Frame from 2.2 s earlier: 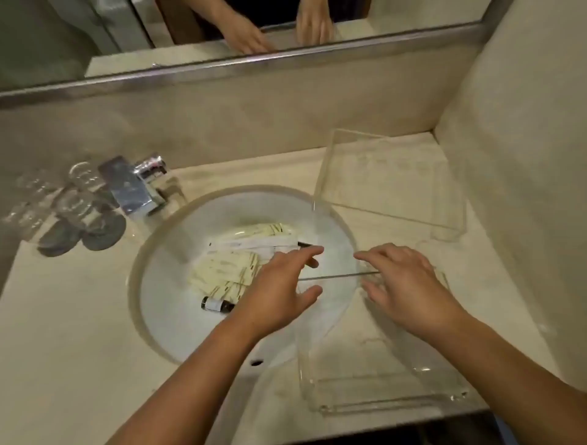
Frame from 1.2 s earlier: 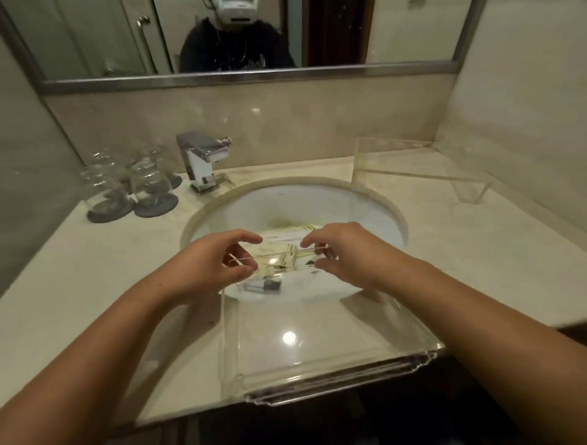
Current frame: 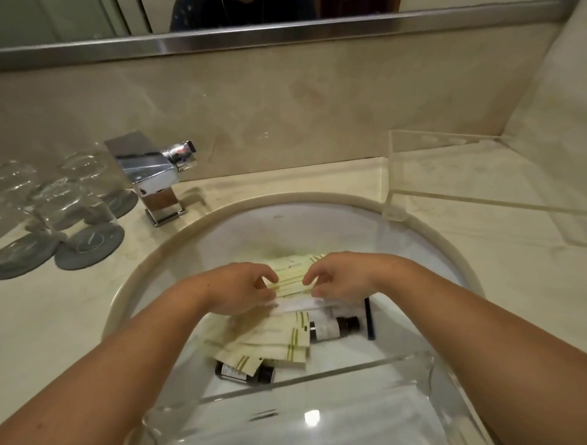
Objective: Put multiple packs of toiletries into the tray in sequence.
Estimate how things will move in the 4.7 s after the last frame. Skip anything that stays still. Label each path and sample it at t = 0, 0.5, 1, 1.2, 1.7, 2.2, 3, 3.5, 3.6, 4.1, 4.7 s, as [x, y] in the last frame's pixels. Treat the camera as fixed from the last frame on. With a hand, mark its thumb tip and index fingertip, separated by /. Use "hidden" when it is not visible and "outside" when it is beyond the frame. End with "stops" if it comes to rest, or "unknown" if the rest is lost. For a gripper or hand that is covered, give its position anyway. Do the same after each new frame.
long yellow comb packet: [293, 266] [290, 268] [293, 277] [293, 279] [294, 282] [287, 278] [281, 279] [284, 424] [284, 435] outside [262, 435]
left hand: [277, 290]/[280, 277] [262, 285]/[272, 258] [260, 282]/[275, 258] [268, 294]/[278, 261] [270, 301]/[282, 266] [260, 272]/[275, 260] [226, 283]/[236, 242] outside/[240, 417] outside/[236, 424] outside outside
right hand: [313, 287]/[303, 281] [318, 272]/[310, 244] [322, 279]/[313, 263] [320, 278]/[314, 264] [315, 283]/[314, 268] [316, 269]/[314, 261] [343, 269]/[327, 240] [371, 431]/[351, 401] [360, 439]/[344, 407] outside/[312, 424] outside/[286, 419]

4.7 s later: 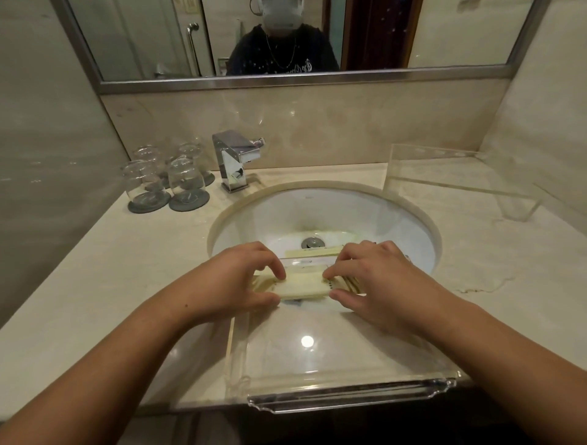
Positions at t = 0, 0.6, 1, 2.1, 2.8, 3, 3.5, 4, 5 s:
long yellow comb packet: [312, 252] [312, 252] [312, 252] [319, 252] [319, 247] [318, 245] [315, 231] [315, 217] [300, 278]
left hand: [283, 300]/[285, 278] [287, 251]/[289, 242] [299, 231]/[301, 230] [304, 257]/[309, 245] [308, 246]/[310, 241] [307, 247]/[309, 239] [299, 228]/[307, 224] [292, 210]/[302, 202] [268, 265]/[282, 251]
right hand: [327, 288]/[318, 269] [348, 239]/[338, 228] [346, 225]/[339, 221] [334, 251]/[325, 242] [332, 246]/[325, 241] [333, 238]/[326, 236] [335, 219]/[329, 218] [333, 231]/[325, 201] [328, 286]/[318, 253]

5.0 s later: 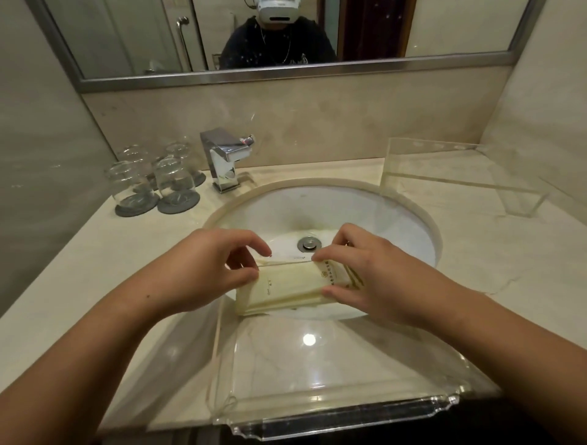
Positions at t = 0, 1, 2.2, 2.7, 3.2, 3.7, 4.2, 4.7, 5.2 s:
long white dental kit packet: hidden hidden hidden hidden [307, 253] [309, 230] [304, 209] [309, 191] [307, 211]
long white dental kit packet: [313, 253] [313, 253] [313, 253] [313, 253] [328, 257] [323, 235] [327, 220] [324, 217] [357, 214]
left hand: [257, 270]/[272, 256] [270, 309]/[271, 294] [276, 235]/[277, 231] [292, 251]/[298, 240] [293, 264]/[304, 247] [286, 235]/[295, 223] [280, 213]/[286, 200] [275, 206]/[283, 194] [260, 226]/[274, 208]
right hand: [321, 292]/[310, 257] [316, 298]/[302, 277] [339, 224]/[333, 221] [347, 261]/[336, 262] [349, 264]/[335, 255] [349, 226]/[346, 217] [350, 202]/[350, 190] [359, 201]/[369, 178] [410, 203]/[413, 198]

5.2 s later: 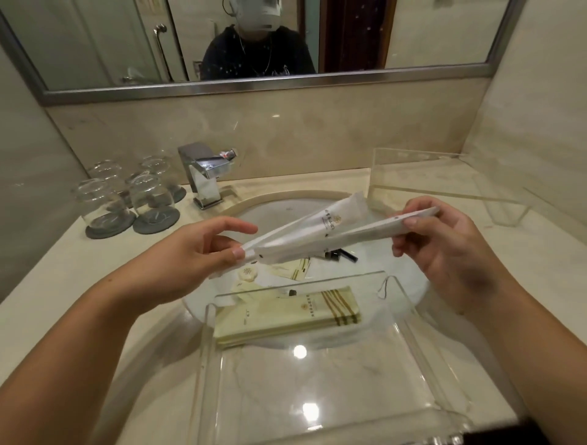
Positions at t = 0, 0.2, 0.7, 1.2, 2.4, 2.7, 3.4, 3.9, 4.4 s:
long white dental kit packet: [293, 233] [297, 271] [321, 352] [309, 377] [313, 361] [312, 362] [307, 354] [314, 353] [314, 353]
long white dental kit packet: [347, 236] [361, 233] [367, 283] [344, 312] [312, 346] [311, 347] [306, 339] [314, 340] [314, 340]
left hand: [243, 250]/[258, 230] [241, 281]/[260, 265] [261, 355]/[274, 341] [240, 356]/[236, 322] [269, 380]/[268, 353] [271, 383]/[270, 344] [266, 370]/[271, 338] [258, 300]/[259, 285] [258, 265]/[262, 259]
right hand: [401, 222]/[404, 217] [429, 228]/[434, 224] [437, 283]/[449, 276] [412, 315]/[432, 307] [364, 372]/[361, 357] [364, 372]/[362, 361] [353, 366]/[347, 346] [350, 288]/[343, 276] [325, 245]/[323, 245]

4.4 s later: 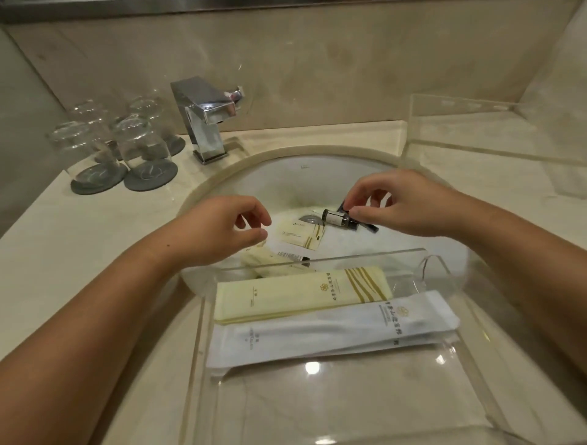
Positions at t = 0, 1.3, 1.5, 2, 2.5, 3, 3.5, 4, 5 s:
small yellow sachet: [271, 260] [303, 269] [302, 257] [295, 213] [298, 203] [301, 259] [277, 366] [271, 383] [291, 381]
small yellow sachet: [301, 233] [301, 229] [307, 217] [317, 186] [307, 166] [326, 285] [283, 411] [273, 439] hidden
left hand: [267, 233]/[272, 226] [288, 269]/[295, 259] [287, 243]/[286, 247] [280, 198]/[279, 205] [289, 180]/[279, 184] [285, 247]/[290, 222] [254, 358]/[253, 354] [245, 387]/[249, 368] [235, 363]/[248, 319]
right hand: [349, 212]/[346, 212] [316, 243]/[305, 227] [318, 221]/[310, 213] [321, 182]/[310, 196] [312, 204]/[306, 205] [318, 263]/[297, 220] [298, 371]/[273, 334] [281, 421]/[263, 341] [293, 360]/[279, 309]

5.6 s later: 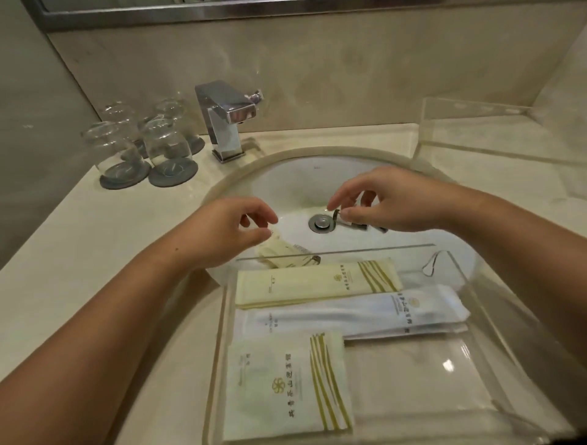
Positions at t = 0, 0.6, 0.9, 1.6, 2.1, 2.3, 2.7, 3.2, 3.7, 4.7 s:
small yellow sachet: [275, 250] [275, 250] [287, 254] [286, 233] [296, 215] [291, 222] [289, 208] [315, 186] [371, 230] [452, 404]
small yellow sachet: [295, 260] [295, 260] [307, 259] [308, 245] [318, 240] [318, 242] [314, 206] [323, 198] [380, 236] [453, 419]
left hand: [271, 230]/[280, 220] [275, 255]/[301, 229] [280, 269]/[305, 236] [287, 228]/[300, 217] [286, 210]/[295, 200] [286, 213]/[295, 203] [287, 202]/[293, 189] [317, 199]/[318, 166] [361, 222]/[357, 179] [392, 347]/[395, 338]
right hand: [338, 213]/[327, 212] [327, 272]/[320, 263] [317, 271]/[322, 266] [325, 236]/[327, 239] [340, 232]/[323, 236] [336, 247]/[319, 244] [333, 200]/[338, 205] [346, 192]/[354, 198] [381, 222]/[365, 169] [427, 364]/[399, 334]

